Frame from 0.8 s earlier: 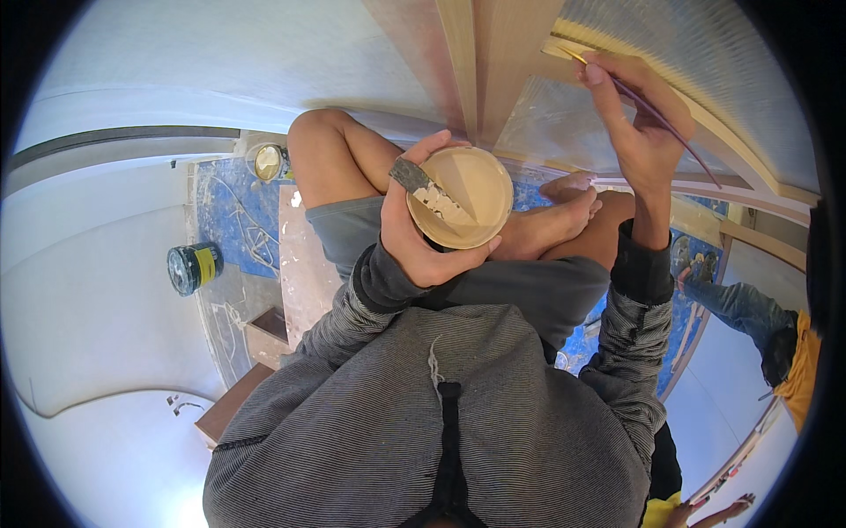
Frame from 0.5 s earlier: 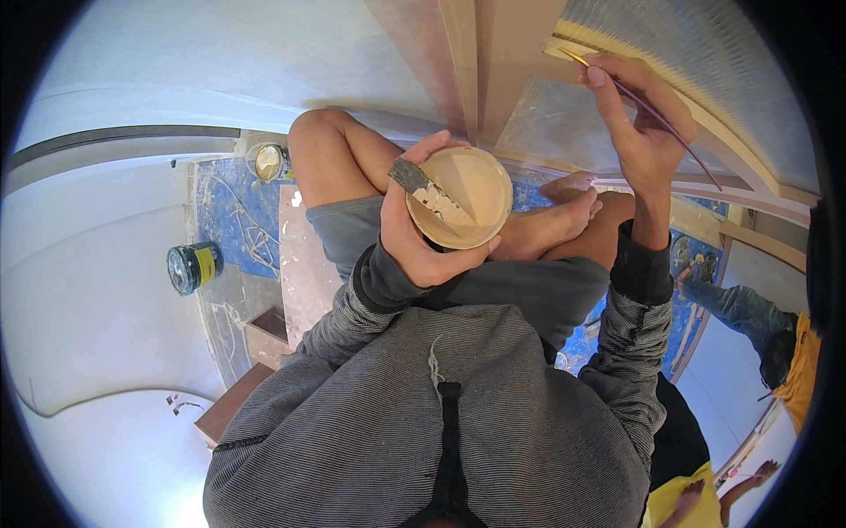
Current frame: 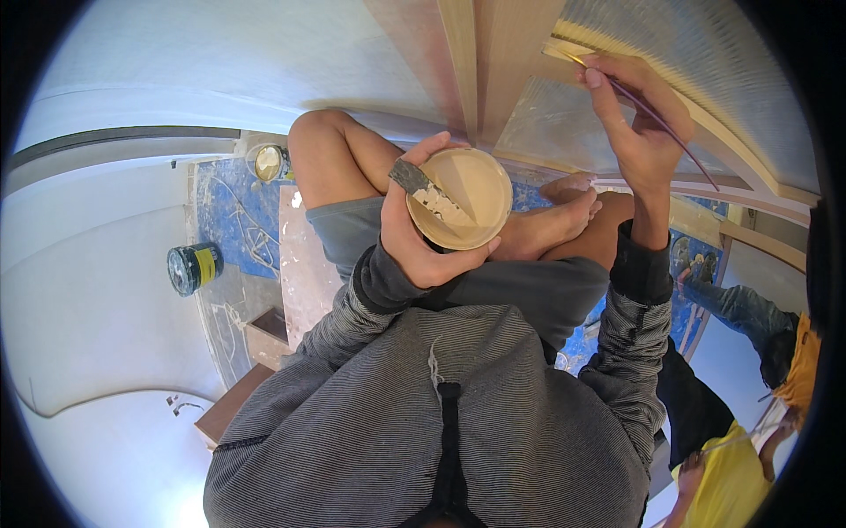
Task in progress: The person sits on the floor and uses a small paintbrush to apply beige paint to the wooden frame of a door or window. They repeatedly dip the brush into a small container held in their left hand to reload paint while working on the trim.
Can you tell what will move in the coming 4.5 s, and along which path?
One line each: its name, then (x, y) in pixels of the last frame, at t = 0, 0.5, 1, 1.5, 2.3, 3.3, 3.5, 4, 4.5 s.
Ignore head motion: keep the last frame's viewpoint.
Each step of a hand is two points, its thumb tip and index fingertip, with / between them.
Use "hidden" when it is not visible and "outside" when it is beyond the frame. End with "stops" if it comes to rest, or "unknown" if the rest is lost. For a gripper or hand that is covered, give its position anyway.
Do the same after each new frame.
small cup of beige paint with stirring stick: hidden (459, 199) (459, 198) (457, 198) hidden (469, 196) (479, 207) (447, 212) (398, 203)
thin purple-handled paintbrush: (648, 111) (643, 102) (645, 113) (642, 114) (637, 119) (605, 226) (602, 251) (650, 197) (583, 138)
right hand: (590, 80)/(590, 59) (596, 77)/(597, 54) (587, 84)/(585, 65) (589, 86)/(583, 69) (587, 89)/(588, 75) (570, 197)/(578, 180) (564, 229)/(574, 212) (646, 178)/(680, 152) (571, 110)/(619, 83)

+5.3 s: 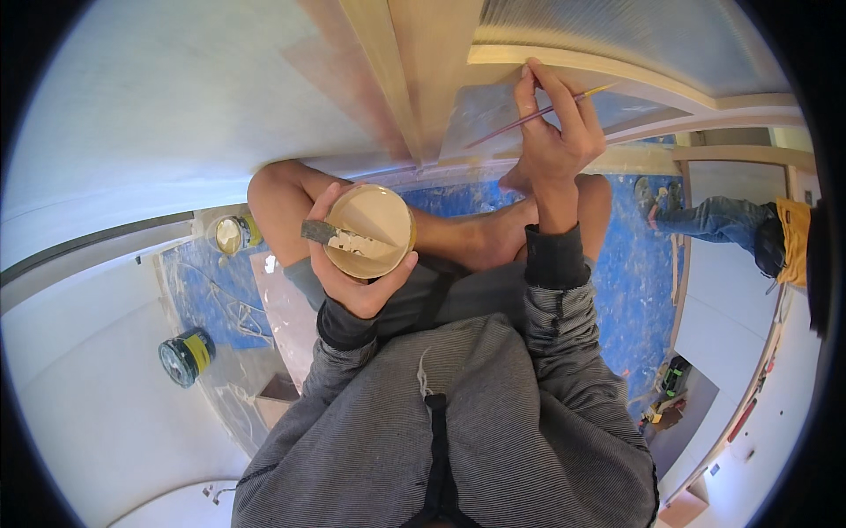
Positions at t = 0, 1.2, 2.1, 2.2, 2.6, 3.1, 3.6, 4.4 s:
small cup of beige paint with stirring stick: (369, 231) hidden (361, 229) (361, 230) (364, 231) (362, 233) (396, 234) (395, 226)
thin purple-handled paintbrush: (542, 112) (549, 108) (557, 116) (555, 117) (553, 107) (589, 119) hidden hidden
right hand: (528, 73)/(538, 61) (529, 72)/(537, 59) (537, 77)/(544, 66) (538, 77)/(544, 65) (540, 93)/(535, 73) (567, 86)/(567, 74) (595, 159)/(603, 126) (516, 84)/(522, 60)

